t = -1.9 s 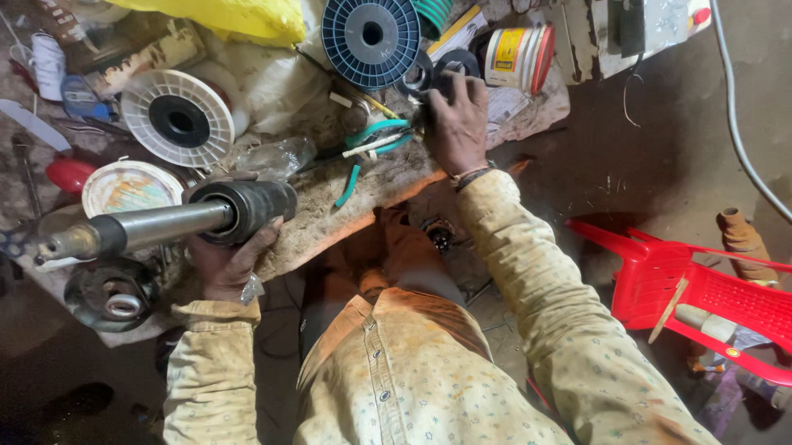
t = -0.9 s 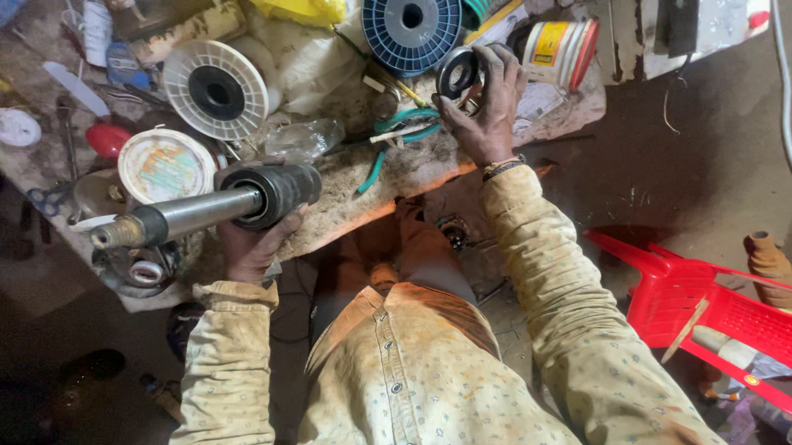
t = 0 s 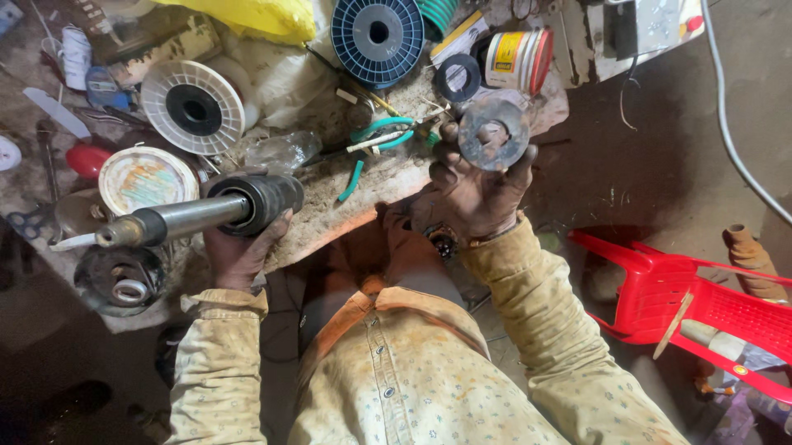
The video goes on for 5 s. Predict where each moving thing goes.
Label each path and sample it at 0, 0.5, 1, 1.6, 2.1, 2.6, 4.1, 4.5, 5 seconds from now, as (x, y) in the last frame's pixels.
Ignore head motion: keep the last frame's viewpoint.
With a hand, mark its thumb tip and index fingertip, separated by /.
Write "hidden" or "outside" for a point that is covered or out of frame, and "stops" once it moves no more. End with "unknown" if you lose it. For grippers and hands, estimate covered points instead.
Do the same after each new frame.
dark cylindrical rotor with steel shaft: (235, 206) (226, 196) (215, 197) (206, 206) (190, 190) (176, 221) (266, 162) (225, 153) (216, 142)
thick round metal disc with center hole: (493, 133) (467, 198) (425, 370) (323, 38) outside stops
left hand: (291, 220)/(242, 177) (273, 215)/(236, 179) (257, 218)/(231, 191) (249, 226)/(222, 192) (235, 211)/(195, 169) (220, 239)/(174, 179) (247, 194)/(200, 128) (259, 193)/(190, 118) (249, 179)/(175, 103)
right hand: (539, 151)/(468, 118) (516, 218)/(439, 167) (455, 365)/(411, 299) (292, 52)/(331, 1) (276, 103)/(270, 55) (191, 260)/(145, 181) (295, 196)/(265, 126) (249, 200)/(200, 133) (237, 180)/(212, 101)

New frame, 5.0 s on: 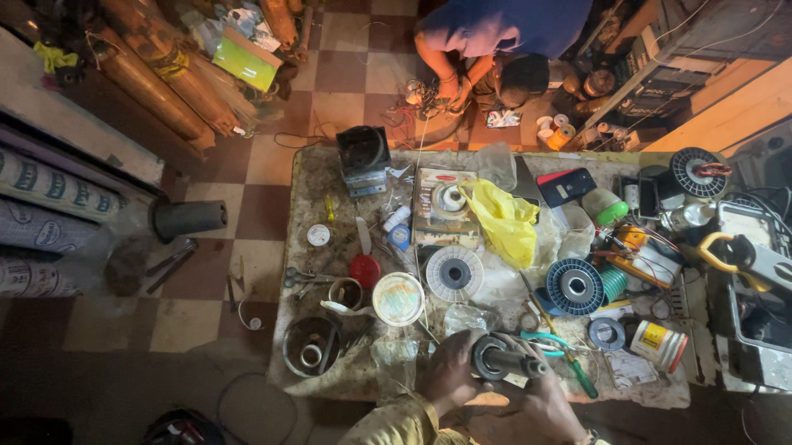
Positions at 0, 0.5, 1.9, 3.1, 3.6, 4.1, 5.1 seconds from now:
dark cylindrical rotor with steel shaft: (491, 357) (488, 351) (487, 334) (488, 324) stops
left hand: (496, 388)/(488, 330) (493, 381)/(485, 328) (491, 362)/(482, 315) (493, 352)/(481, 300) stops
right hand: (491, 386)/(501, 336) (488, 379)/(498, 333) (486, 362)/(497, 313) (490, 350)/(494, 313) (490, 349)/(493, 319) (491, 353)/(500, 310) (485, 353)/(493, 314)

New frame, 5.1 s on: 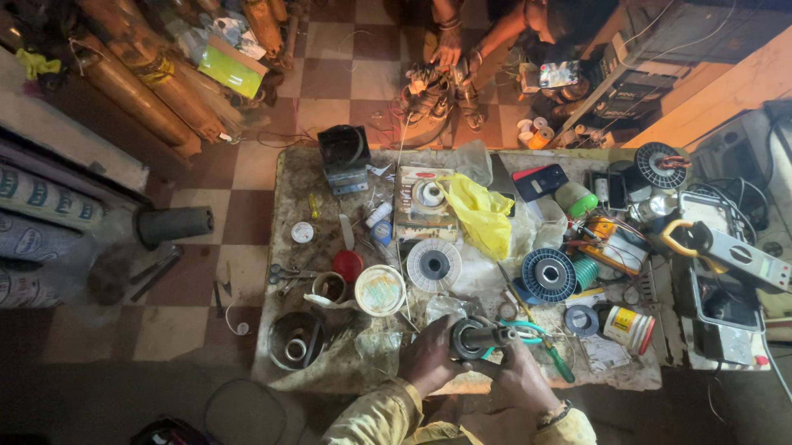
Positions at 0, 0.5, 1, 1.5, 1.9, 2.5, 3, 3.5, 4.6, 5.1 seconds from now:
dark cylindrical rotor with steel shaft: (470, 339) (472, 335) (466, 325) (461, 324) (460, 319) (451, 321) (446, 329) (457, 323) (429, 331) (447, 329)
left hand: (472, 369)/(460, 319) (475, 364)/(463, 311) (475, 351)/(455, 295) (468, 339)/(458, 298) (472, 333)/(457, 290) (458, 331)/(448, 295) (470, 352)/(455, 286) (447, 271)/(449, 286) (361, 295)/(365, 313) (397, 313)/(390, 330)
right hand: (467, 372)/(474, 332) (471, 363)/(478, 335) (457, 355)/(458, 326) (462, 349)/(463, 317) (467, 354)/(485, 300) (460, 358)/(474, 303) (450, 357)/(456, 305) (459, 354)/(471, 308) (469, 385)/(425, 346) (463, 390)/(439, 336)

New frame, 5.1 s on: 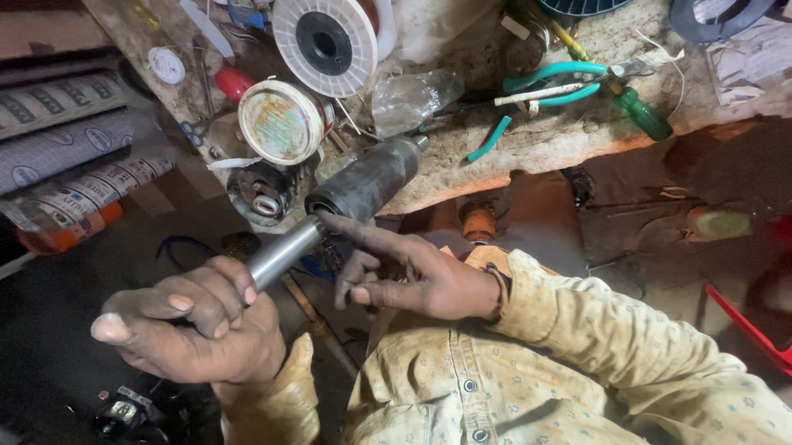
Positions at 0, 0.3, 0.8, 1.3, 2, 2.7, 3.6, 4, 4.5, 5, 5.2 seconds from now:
dark cylindrical rotor with steel shaft: (324, 213) (325, 211) (336, 217) (346, 230) (346, 232) (337, 259) (295, 275) (311, 266) (346, 257) (362, 259) (368, 254)
left hand: (106, 333)/(178, 302) (102, 327)/(175, 301) (210, 385)/(242, 364) (287, 443)/(326, 382) (302, 393)/(299, 368) (369, 444)/(387, 401) (371, 418)/(352, 403) (368, 411)/(355, 396) (390, 419)/(379, 402) (390, 412)/(382, 399) (393, 413)/(385, 398)
right hand: (360, 300)/(328, 217) (363, 318)/(332, 225) (378, 310)/(344, 235) (379, 270)/(353, 227) (502, 193)/(502, 178) (510, 126)/(517, 114) (392, 172)/(379, 160) (416, 123)/(414, 111) (433, 135)/(418, 132) (402, 132)/(399, 131) (420, 127)/(415, 123)

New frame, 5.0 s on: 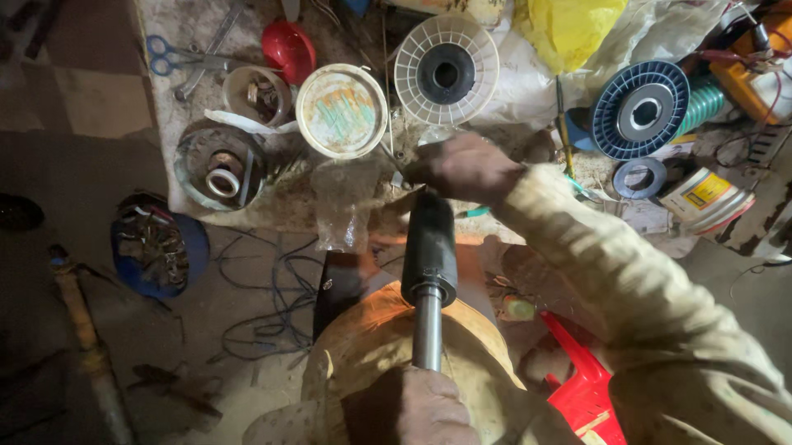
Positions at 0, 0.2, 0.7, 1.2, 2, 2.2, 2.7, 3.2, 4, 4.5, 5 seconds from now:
dark cylindrical rotor with steel shaft: (429, 287) (429, 284) (431, 259) (376, 260) (427, 269) (433, 271) (435, 270) (444, 254) (502, 247) (460, 254) (473, 247)
small metal ring clip: hidden (444, 177) (453, 239) (458, 227) (431, 273) (434, 272) (428, 269) (423, 266) (420, 249) hidden hidden
left hand: outside/(446, 442) outside/(441, 442) (400, 420)/(374, 431) (276, 414)/(242, 444) (412, 436)/outside (433, 436)/outside outside/(422, 444) (395, 400)/(383, 386) (453, 410)/(442, 355) outside/(427, 426) (467, 411)/(442, 390)
right hand: (419, 174)/(414, 171) (463, 179)/(456, 174) (465, 257)/(455, 230) (464, 235)/(473, 222) (450, 296)/(449, 273) (456, 291)/(451, 269) (440, 289)/(434, 262) (429, 284)/(439, 270) (421, 269)/(435, 253) (435, 248)/(440, 227) (412, 249)/(405, 223)

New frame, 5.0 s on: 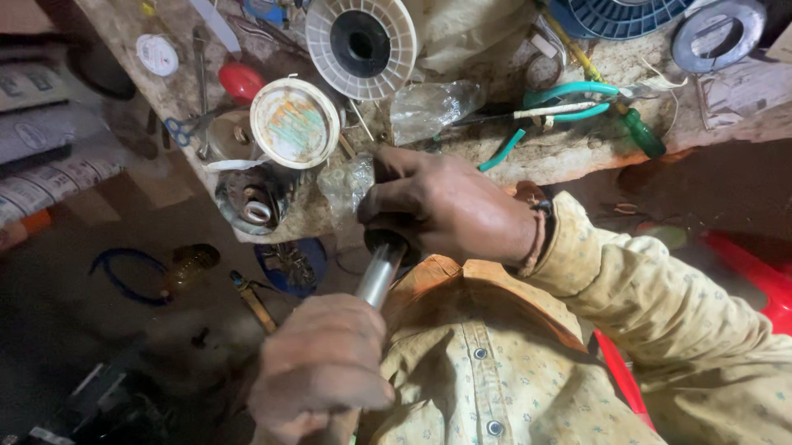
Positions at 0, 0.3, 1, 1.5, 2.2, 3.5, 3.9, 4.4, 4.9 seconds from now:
dark cylindrical rotor with steel shaft: (391, 240) (395, 239) (391, 230) (407, 228) (416, 236) (408, 236) (427, 245) (413, 231) (368, 208)
small metal ring clip: hidden hidden (426, 233) (414, 241) (395, 240) (395, 238) (431, 158) (467, 78) hidden
left hand: (359, 423)/(382, 392) (396, 415)/(399, 400) (364, 391)/(365, 387) (397, 405)/(389, 382) (416, 408)/(406, 396) (414, 402)/(403, 398) (446, 444)/(460, 412) (406, 397)/(400, 388) (167, 355)/(265, 306)
right hand: (388, 240)/(371, 218) (396, 240)/(378, 219) (439, 226)/(442, 218) (430, 246)/(435, 235) (411, 246)/(412, 225) (414, 245)/(417, 222) (444, 245)/(413, 223) (483, 79)/(479, 58) (498, 161)/(494, 145)

